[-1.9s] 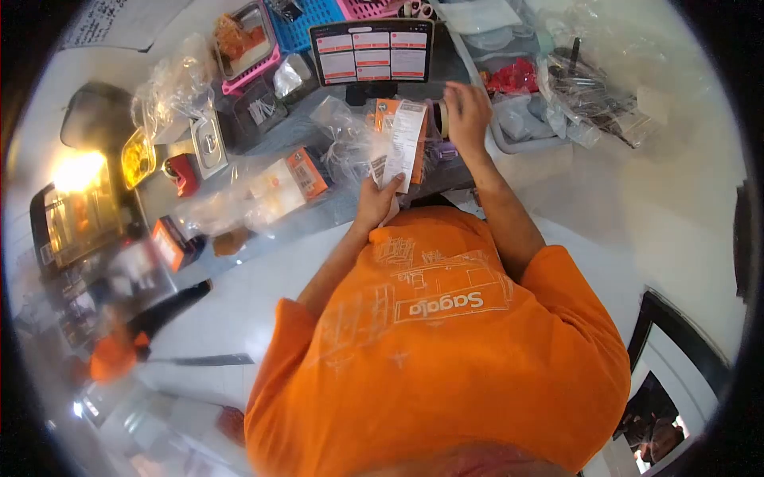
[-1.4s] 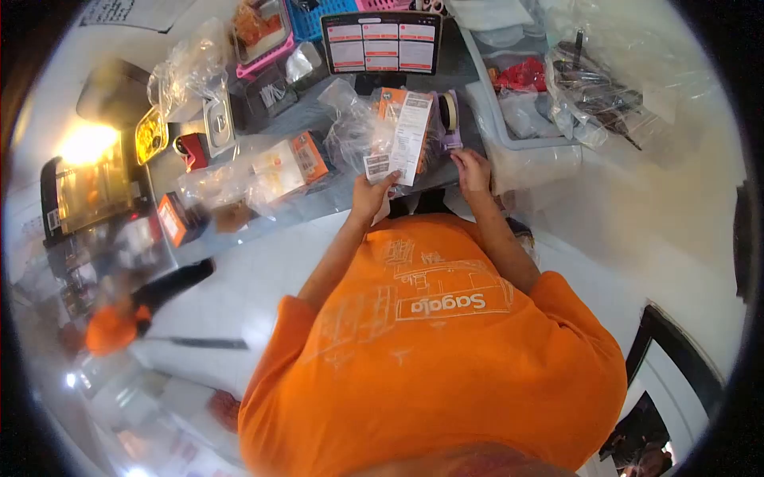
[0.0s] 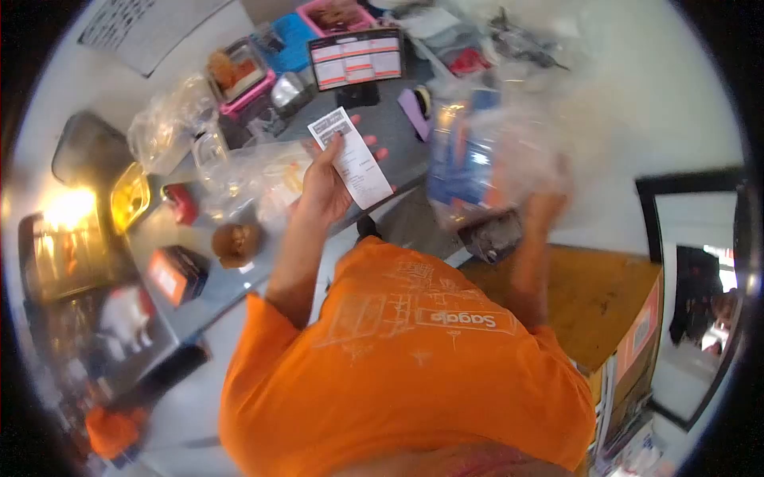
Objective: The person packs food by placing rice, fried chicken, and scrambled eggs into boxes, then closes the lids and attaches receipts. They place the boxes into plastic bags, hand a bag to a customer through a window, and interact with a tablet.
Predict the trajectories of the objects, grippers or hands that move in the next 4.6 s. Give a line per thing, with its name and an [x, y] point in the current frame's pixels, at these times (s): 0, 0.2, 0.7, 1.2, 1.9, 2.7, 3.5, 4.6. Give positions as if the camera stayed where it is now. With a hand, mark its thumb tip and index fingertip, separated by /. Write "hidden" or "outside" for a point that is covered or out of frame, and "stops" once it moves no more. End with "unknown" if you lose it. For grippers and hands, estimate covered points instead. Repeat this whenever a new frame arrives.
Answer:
clear plastic bag with orange and navy food box: [483, 153] [645, 293] [677, 304] [681, 270] [678, 287] hidden hidden hidden
long white printed receipt: [351, 159] [416, 178] [494, 266] [502, 276] [472, 219] [312, 146] [372, 164] [303, 204]
left hand: [334, 134]/[356, 123] [406, 153]/[426, 143] [501, 248]/[508, 229] [510, 259]/[516, 242] [471, 200]/[490, 189] [297, 118]/[319, 109] [367, 141]/[382, 138] [277, 231]/[276, 232]
right hand: [552, 167]/[558, 161] [687, 317]/[687, 309] [704, 316]/[696, 312] [711, 275]/[706, 272] [702, 272]/[717, 278] [422, 141]/[425, 137] [435, 138]/[431, 137] [364, 133]/[375, 122]

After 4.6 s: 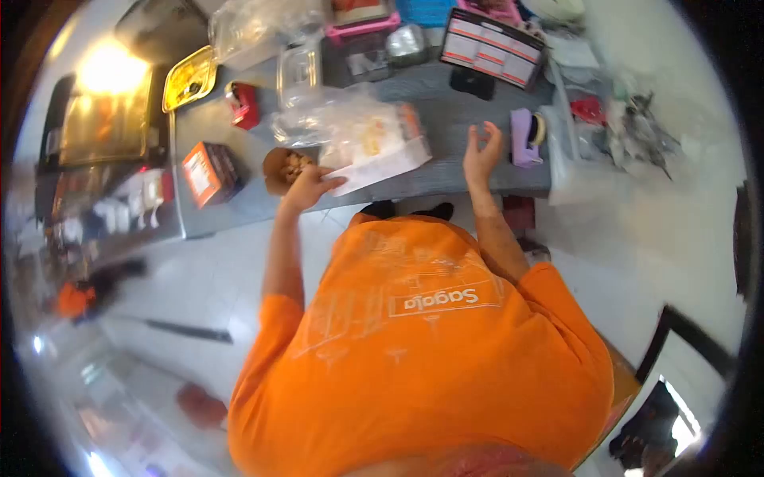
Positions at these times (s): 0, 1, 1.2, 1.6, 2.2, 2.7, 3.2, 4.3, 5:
clear plastic bag with food box and white paper packet: [364, 134] [364, 134] [364, 134] [381, 122] [387, 136] [383, 119] [381, 107] [271, 147] [379, 118]
long white printed receipt: [380, 168] [379, 168] [381, 167] [380, 159] [384, 170] [391, 165] [410, 113] [318, 183] [409, 148]
left hand: [342, 183]/[339, 182] [335, 171]/[345, 174] [335, 173]/[345, 179] [360, 156]/[364, 123] [387, 123]/[395, 116] [395, 141]/[398, 108] [357, 75]/[358, 69] [242, 122]/[241, 116] [372, 122]/[371, 111]
right hand: [471, 129]/[486, 123] [366, 217]/[363, 226] [335, 186]/[330, 188] [328, 165]/[325, 164] [409, 165]/[456, 154] [372, 118]/[381, 94] [444, 100]/[465, 62] [363, 54]/[366, 54] [369, 41]/[371, 42]

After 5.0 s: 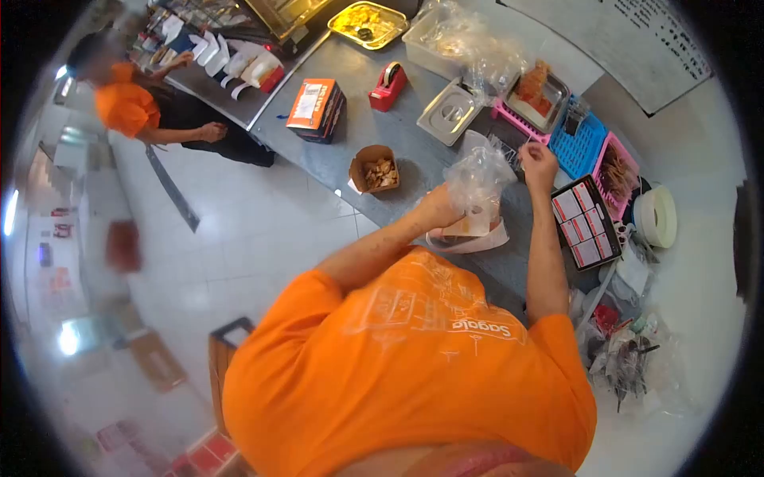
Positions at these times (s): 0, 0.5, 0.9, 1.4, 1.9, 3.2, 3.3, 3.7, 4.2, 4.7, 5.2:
clear plastic bag with food box and white paper packet: [474, 203] [465, 228] [468, 215] [453, 207] [453, 205] [456, 203] [455, 204] [455, 204] [453, 208] [435, 408] outside
long white printed receipt: [475, 244] [462, 246] [451, 248] [451, 248] [451, 248] [451, 248] [451, 248] [451, 248] [439, 245] [395, 372] outside
small white cable tie: [525, 143] [504, 164] [486, 182] [461, 206] [459, 206] [462, 203] [462, 205] [452, 205] hidden hidden hidden
left hand: [472, 205]/[477, 197] [450, 215]/[460, 206] [450, 215]/[455, 207] [455, 207]/[458, 209] [453, 207]/[457, 210] [451, 203]/[457, 207] [451, 203]/[458, 207] [454, 195]/[456, 207] [443, 194]/[455, 186] [454, 401]/[473, 420] [433, 423]/[448, 428]
right hand: [521, 147]/[522, 149] [475, 217]/[473, 208] [483, 212]/[483, 204] [468, 204]/[468, 207] [466, 206]/[468, 208] [468, 204]/[467, 207] [469, 205]/[467, 207] [455, 209]/[463, 215] [498, 232]/[502, 238] [451, 413]/[480, 404] outside

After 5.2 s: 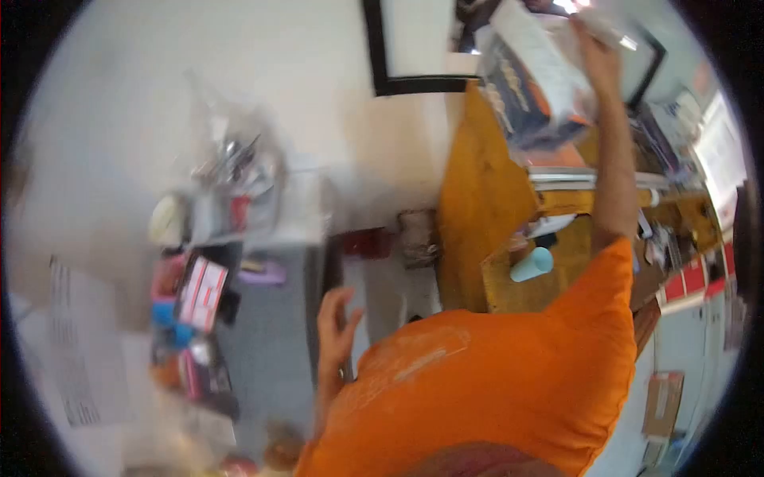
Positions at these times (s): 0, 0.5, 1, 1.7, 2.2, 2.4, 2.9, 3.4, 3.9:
clear plastic bag with food box and white paper packet: [537, 83] [532, 75] [503, 89] [503, 89] [503, 89] [503, 89] hidden hidden hidden
long white printed receipt: [537, 57] [534, 63] [372, 99] hidden hidden hidden hidden hidden hidden
left hand: [360, 310]/[351, 293] [324, 316]/[318, 302] [260, 359]/[256, 369] stops
right hand: [576, 25]/[579, 23] [544, 44]/[556, 38] [222, 286]/[211, 278] [222, 302]/[212, 293] [218, 296]/[209, 283] [217, 295]/[209, 286] [210, 299]/[199, 290] [202, 298]/[194, 289] [193, 293]/[185, 280]

